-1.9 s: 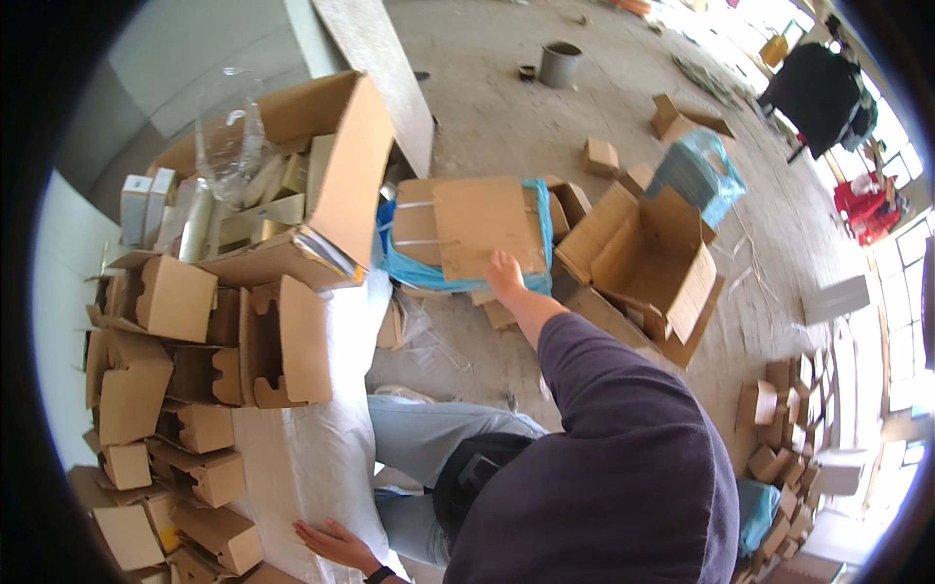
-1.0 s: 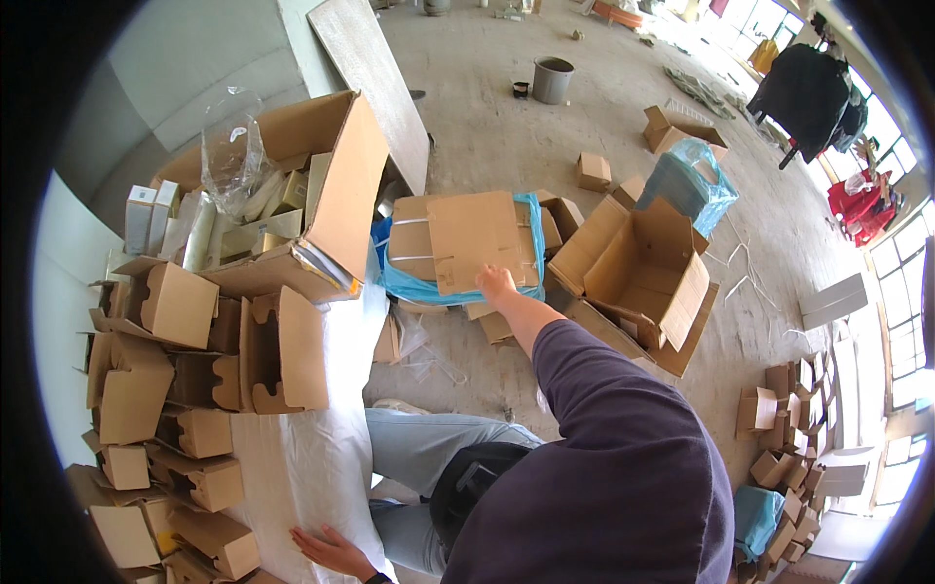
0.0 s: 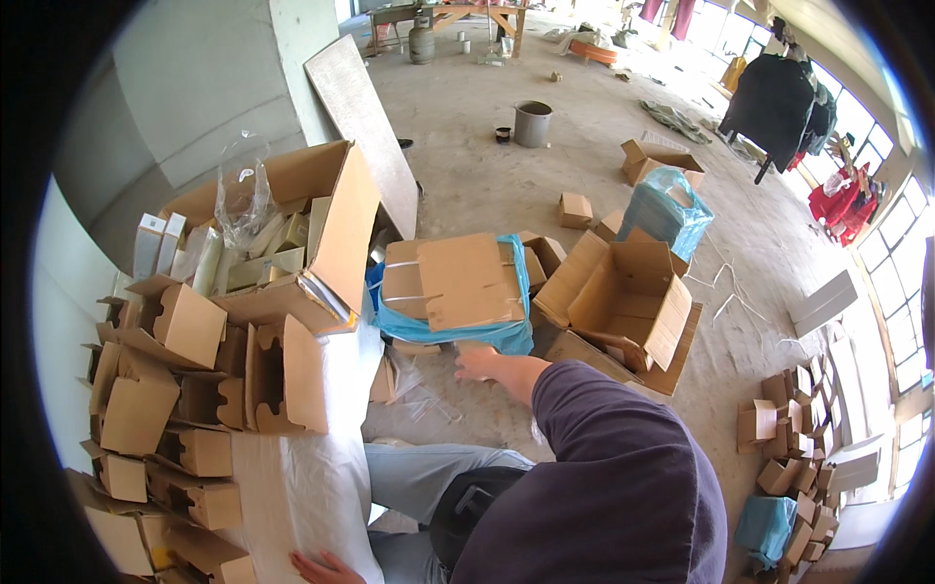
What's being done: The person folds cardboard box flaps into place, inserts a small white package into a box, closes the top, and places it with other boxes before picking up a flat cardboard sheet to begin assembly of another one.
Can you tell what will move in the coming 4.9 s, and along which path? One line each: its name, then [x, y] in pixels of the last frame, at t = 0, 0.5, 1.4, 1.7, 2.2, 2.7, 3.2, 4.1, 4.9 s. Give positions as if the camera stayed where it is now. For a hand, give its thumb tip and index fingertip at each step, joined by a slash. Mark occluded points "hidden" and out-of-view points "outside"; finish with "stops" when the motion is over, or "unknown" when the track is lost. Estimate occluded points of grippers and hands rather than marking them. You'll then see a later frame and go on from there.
brown die-cut cardboard box blank: [467, 280] [465, 279] [465, 295] [458, 299] [528, 190] [499, 127] [349, 257] [425, 445] [407, 419]
left hand: [323, 552]/[293, 555] [321, 553]/[292, 555] [330, 549]/[297, 551] [328, 549]/[298, 552] [328, 549]/[297, 550] [318, 546]/[292, 544] [286, 512]/[259, 501] [394, 503]/[391, 489] [383, 487]/[380, 471]
right hand: [458, 377]/[462, 366] [465, 335]/[455, 285] [466, 335]/[461, 321] [468, 328]/[460, 321] [563, 226]/[553, 210] [587, 189]/[586, 165] [452, 259]/[436, 224] [459, 299]/[463, 294] [459, 304]/[460, 303]

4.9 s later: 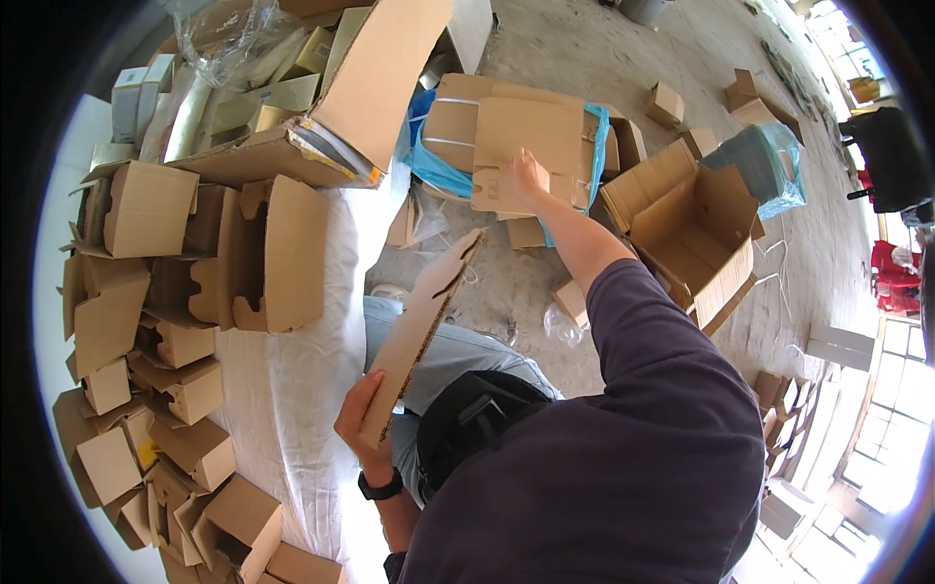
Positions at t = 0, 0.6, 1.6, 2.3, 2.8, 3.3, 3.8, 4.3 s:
brown die-cut cardboard box blank: [421, 328] [405, 333] [402, 339] [401, 321] [371, 321] [295, 394] [259, 452] [263, 468]
left hand: [378, 396]/[376, 377] [366, 399]/[365, 379] [364, 405]/[361, 385] [359, 384]/[353, 369] [339, 374]/[312, 360] [291, 446]/[265, 448] [281, 485]/[273, 493] [291, 484]/[281, 491]
right hand: [512, 165]/[513, 163] [495, 220]/[493, 222] [527, 284]/[527, 286] [473, 215]/[433, 225] [458, 227]/[435, 227] [339, 330]/[319, 298] [248, 398]/[218, 382] [256, 465]/[220, 479]

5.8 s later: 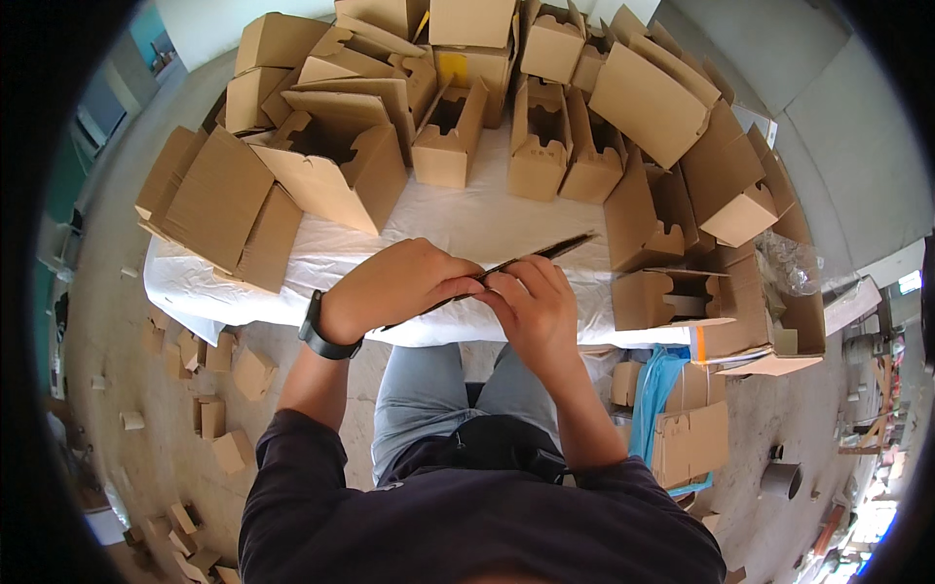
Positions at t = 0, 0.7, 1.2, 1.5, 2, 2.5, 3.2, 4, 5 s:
brown die-cut cardboard box blank: [489, 274] [510, 255] [506, 265] [504, 268] [510, 264] [504, 272] [517, 268] [528, 232] [504, 235]
left hand: [477, 289]/[474, 284] [411, 218]/[404, 218] [440, 224]/[461, 215] [435, 226]/[466, 215] [470, 254]/[482, 245] [427, 221]/[424, 244] [459, 233]/[448, 245] [487, 224]/[508, 196] [477, 181]/[495, 160]
right hand: [482, 295]/[495, 281] [580, 265]/[591, 276] [583, 267]/[579, 251] [546, 277]/[570, 229] [548, 281]/[567, 222] [568, 293]/[582, 310] [618, 268]/[605, 241] [549, 270]/[567, 207] [543, 268]/[536, 232]

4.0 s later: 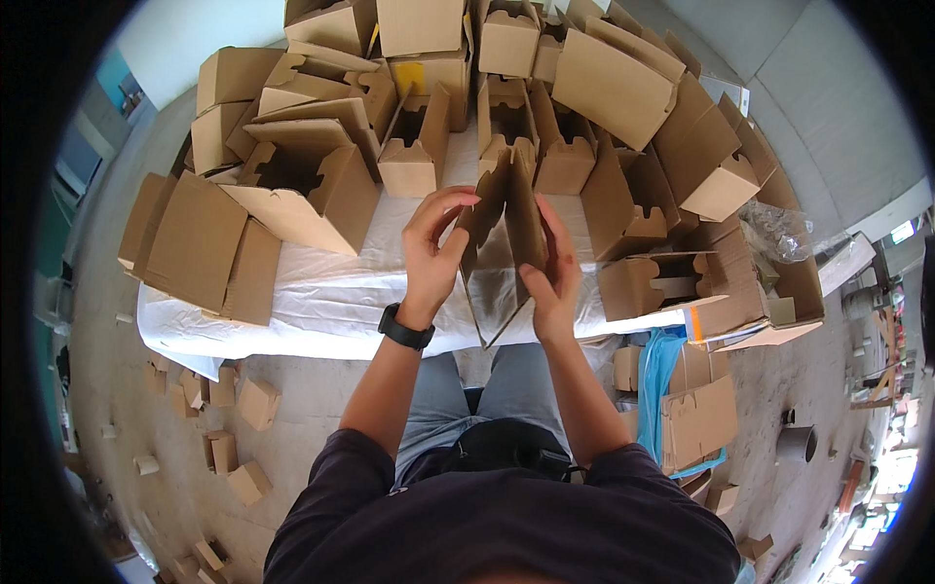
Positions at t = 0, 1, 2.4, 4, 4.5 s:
brown die-cut cardboard box blank: [500, 234] [476, 240] [492, 236] [493, 235] [508, 237]
left hand: [457, 230]/[475, 200] [443, 188]/[458, 164] [444, 189]/[457, 161] [438, 182]/[447, 156] [446, 182]/[454, 157]
right hand: [526, 270]/[536, 203] [519, 269]/[507, 233] [507, 201]/[515, 172] [530, 200]/[537, 144] [555, 196]/[507, 149]

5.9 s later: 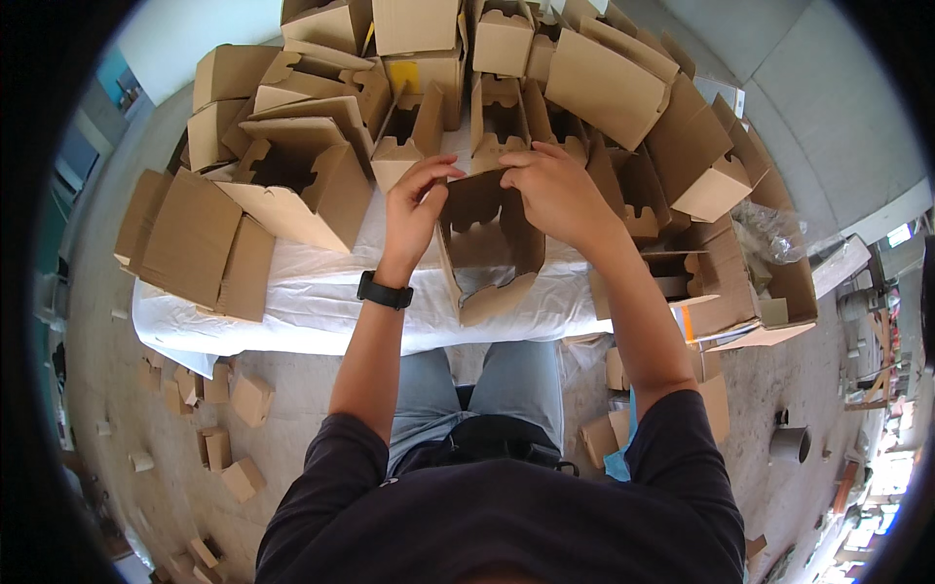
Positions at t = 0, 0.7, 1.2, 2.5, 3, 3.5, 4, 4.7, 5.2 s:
brown die-cut cardboard box blank: [492, 242] [490, 227] [490, 226] [499, 236] [500, 235] [502, 232] [502, 230] [488, 210] [487, 205]
left hand: [439, 187]/[459, 168] [440, 198]/[454, 172] [461, 240]/[465, 244] [471, 298]/[446, 225] [470, 300]/[451, 225] [470, 300]/[451, 228] [470, 294]/[449, 225] [465, 263]/[442, 194] [462, 244]/[442, 183]
right hand: [524, 186]/[507, 177] [499, 292]/[508, 270] [496, 285]/[511, 276] [520, 279]/[570, 230] [548, 163]/[538, 172] [576, 141]/[534, 166] [563, 167]/[529, 153] [490, 172]/[499, 149] [494, 167]/[518, 143]

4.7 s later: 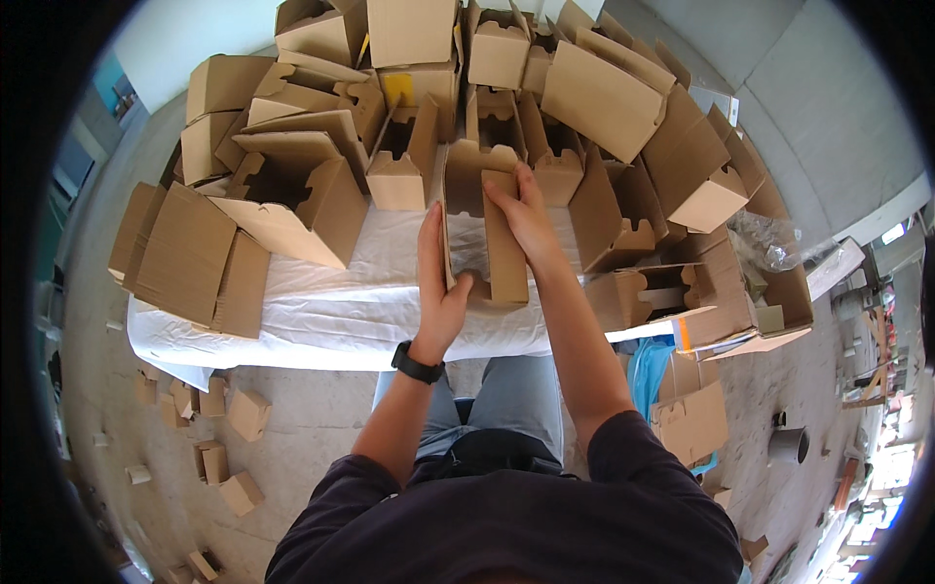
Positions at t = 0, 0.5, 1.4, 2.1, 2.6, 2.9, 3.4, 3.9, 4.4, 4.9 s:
left hand: [463, 281]/[439, 211] [460, 261]/[439, 199] [463, 238]/[442, 202] [465, 239]/[440, 203] [463, 243]/[441, 204] [460, 243]/[438, 203] [461, 243]/[438, 203] [485, 268]/[448, 194] [435, 198]/[435, 163] [457, 197]/[444, 148]
right hand: [486, 188]/[496, 164] [490, 183]/[515, 157] [500, 235]/[512, 205] [507, 187]/[536, 148] [493, 187]/[502, 132] [499, 194]/[497, 165] [499, 197]/[500, 173] [503, 203]/[497, 181] stops

